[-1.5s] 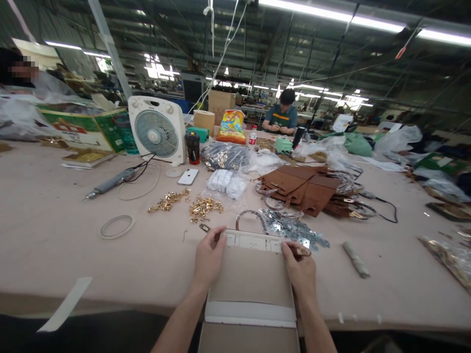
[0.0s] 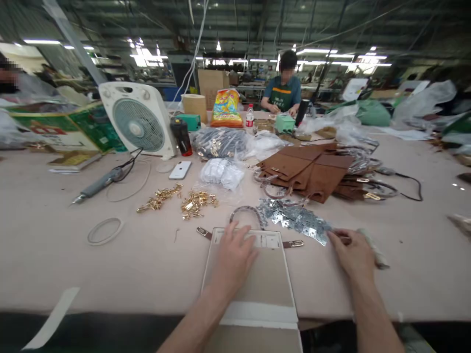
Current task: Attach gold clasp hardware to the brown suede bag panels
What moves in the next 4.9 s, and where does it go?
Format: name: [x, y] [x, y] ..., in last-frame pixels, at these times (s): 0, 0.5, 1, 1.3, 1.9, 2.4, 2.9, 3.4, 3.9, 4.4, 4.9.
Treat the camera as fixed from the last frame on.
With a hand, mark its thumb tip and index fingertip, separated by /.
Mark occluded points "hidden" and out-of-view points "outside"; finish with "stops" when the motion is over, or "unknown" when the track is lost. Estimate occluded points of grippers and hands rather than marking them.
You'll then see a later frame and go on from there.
small silver metal plate: [329, 233] [293, 236] [247, 240] [243, 241] [243, 242] [241, 241] [248, 238] [248, 238] hidden hidden hidden
small silver metal plate: hidden hidden hidden hidden hidden hidden hidden [331, 222] [351, 222] [286, 226] [278, 234]
left hand: [254, 250]/[258, 238] [251, 255]/[251, 233] [253, 250]/[250, 234] [252, 250]/[248, 234] [250, 247]/[246, 234] [250, 245]/[248, 231] [253, 246]/[248, 228] [252, 245]/[248, 228] [258, 251]/[264, 235] [278, 248]/[271, 238] [276, 241]/[272, 241]

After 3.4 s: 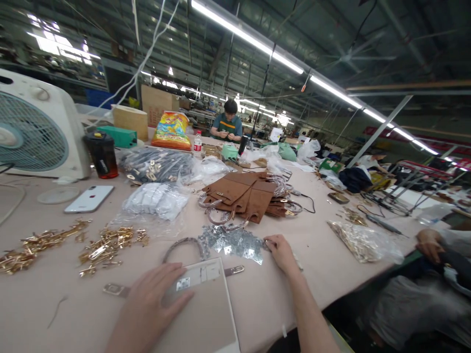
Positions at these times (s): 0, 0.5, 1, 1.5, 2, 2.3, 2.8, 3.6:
small silver metal plate: [264, 242] [276, 240] [225, 257] [217, 268] [211, 277] [208, 279] [208, 279] [213, 278]
left hand: [187, 292]/[183, 270] [193, 298]/[201, 275] [217, 286]/[210, 275] [215, 277]/[211, 279] [220, 288]/[210, 273] [221, 285]/[209, 273] [214, 287]/[208, 273] [219, 286]/[213, 272]
right hand: [267, 242]/[263, 241] [275, 243]/[277, 237] [227, 262]/[227, 256] [219, 266]/[219, 262] [216, 271]/[215, 268] [211, 275]/[208, 271] [210, 275]/[209, 270] [230, 264]/[224, 267]

